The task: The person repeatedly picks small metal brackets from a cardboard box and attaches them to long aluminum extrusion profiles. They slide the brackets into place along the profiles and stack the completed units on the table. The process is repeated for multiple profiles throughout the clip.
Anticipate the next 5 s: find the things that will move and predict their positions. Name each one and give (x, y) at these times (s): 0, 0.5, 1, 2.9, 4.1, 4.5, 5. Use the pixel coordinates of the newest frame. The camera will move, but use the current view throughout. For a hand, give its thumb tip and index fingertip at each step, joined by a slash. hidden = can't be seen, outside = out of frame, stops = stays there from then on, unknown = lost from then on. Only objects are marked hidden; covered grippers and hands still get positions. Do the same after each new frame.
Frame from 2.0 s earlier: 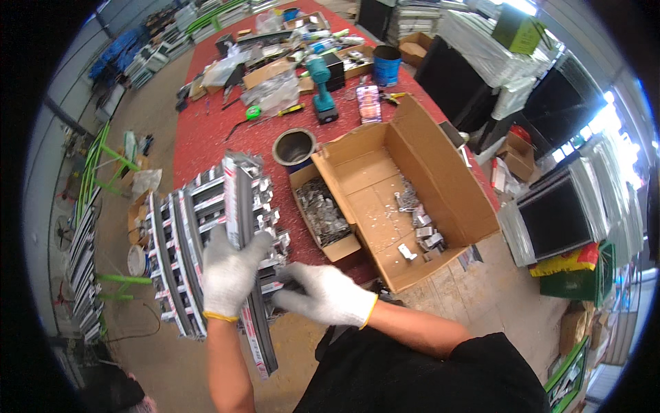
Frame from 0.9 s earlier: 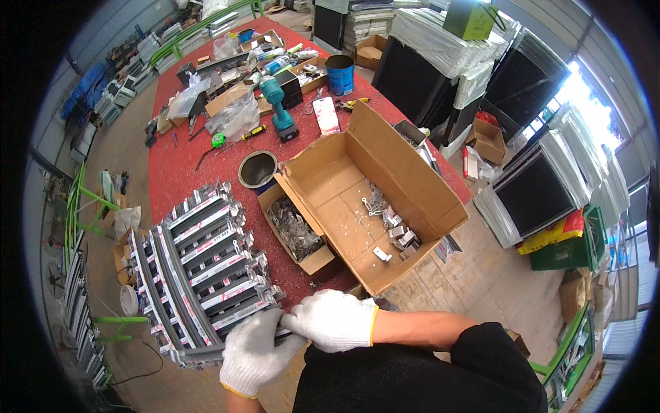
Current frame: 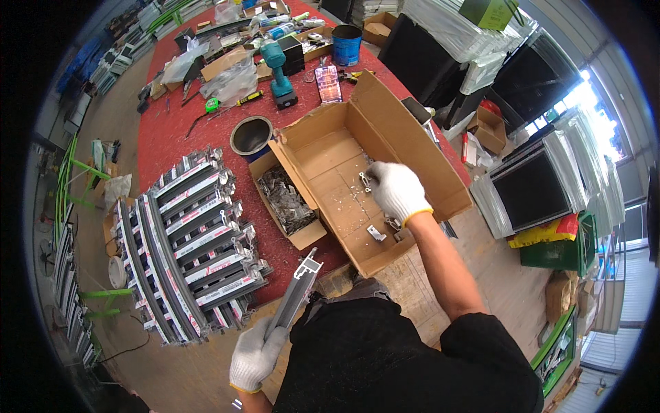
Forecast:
long gray aluminum profile: (274, 332) (271, 331) (270, 331) (277, 317) (277, 315) (277, 312) (270, 312)
silver corner bracket: hidden hidden (338, 188) (324, 218) (307, 236) (294, 243) (281, 250)
left hand: (283, 330)/(277, 328) (279, 326)/(273, 323) (276, 326)/(270, 322) (286, 312)/(277, 305) (289, 308)/(278, 305) (288, 308)/(277, 307) (282, 308)/(269, 311)
right hand: (374, 179)/(372, 176) (360, 171)/(362, 173) (339, 181)/(344, 167) (329, 215)/(334, 197) (302, 241)/(301, 226) (295, 237)/(299, 227) (288, 245)/(291, 231)

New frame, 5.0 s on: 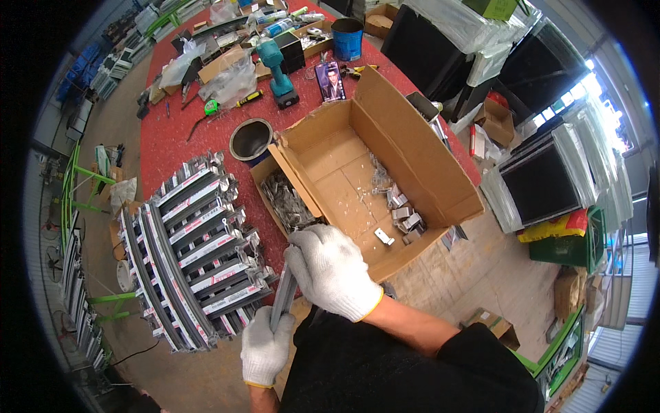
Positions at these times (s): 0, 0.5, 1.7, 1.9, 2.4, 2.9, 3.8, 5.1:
long gray aluminum profile: (276, 322) (264, 332) (262, 333) (262, 331) (261, 323) (266, 320) (274, 328) (282, 334)
silver corner bracket: (286, 257) (276, 261) (260, 271) (262, 268) (264, 258) (274, 256) (290, 265) (297, 275)
bunch of small metal clips: hidden hidden hidden (287, 198) (298, 247) (310, 263) (324, 248) (305, 248)
left hand: (288, 316)/(276, 318) (274, 325)/(266, 324) (267, 332)/(263, 330) (268, 329)/(264, 329) (268, 322)/(262, 320) (273, 319)/(267, 317) (284, 330)/(282, 326) (293, 337)/(290, 335)
right hand: (292, 256)/(294, 242) (329, 282)/(323, 267) (291, 191)/(296, 194) (288, 198)/(295, 195) (294, 234)/(289, 234) (320, 256)/(313, 250) (332, 241)/(323, 234) (312, 245)/(302, 240)

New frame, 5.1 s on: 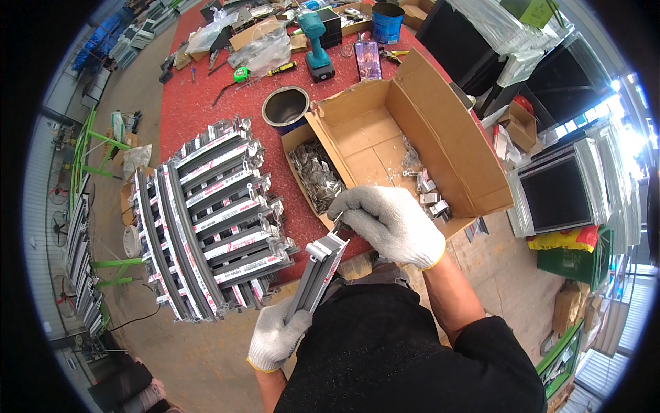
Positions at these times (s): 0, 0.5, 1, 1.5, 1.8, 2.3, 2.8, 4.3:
long gray aluminum profile: (297, 310) (297, 312) (298, 311) (298, 313) (299, 313) (298, 311) (301, 309) (278, 308)
silver corner bracket: (320, 249) (320, 250) (318, 248) (317, 248) (319, 251) (323, 251) (328, 246) (282, 246)
bunch of small metal clips: (339, 219) (341, 221) (339, 223) (338, 223) (337, 226) (350, 224) (361, 223) hidden
left hand: (310, 313)/(304, 311) (310, 311)/(305, 313) (310, 310)/(305, 313) (312, 311)/(307, 313) (310, 312)/(306, 314) (311, 311)/(305, 307) (313, 308)/(305, 302) (284, 312)/(282, 308)
right hand: (347, 216)/(337, 211) (352, 213)/(340, 208) (345, 217)/(334, 211) (345, 219)/(332, 215) (344, 224)/(328, 220) (329, 232)/(330, 216) (332, 230)/(342, 215) (334, 242)/(340, 245)

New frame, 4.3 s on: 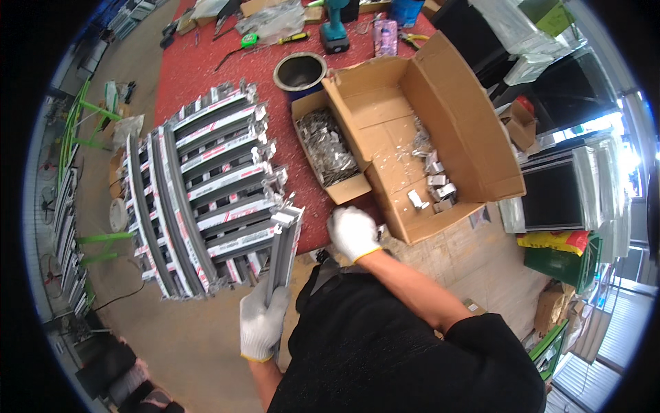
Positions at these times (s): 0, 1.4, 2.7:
long gray aluminum profile: (275, 286) (294, 295) (277, 266)
silver corner bracket: (284, 218) (306, 227) (269, 169)
left hand: (282, 290)/(279, 286) (304, 299)/(301, 302) (275, 257)/(286, 265)
right hand: (334, 219)/(340, 222) (354, 183)/(344, 180) (305, 265)/(306, 262)

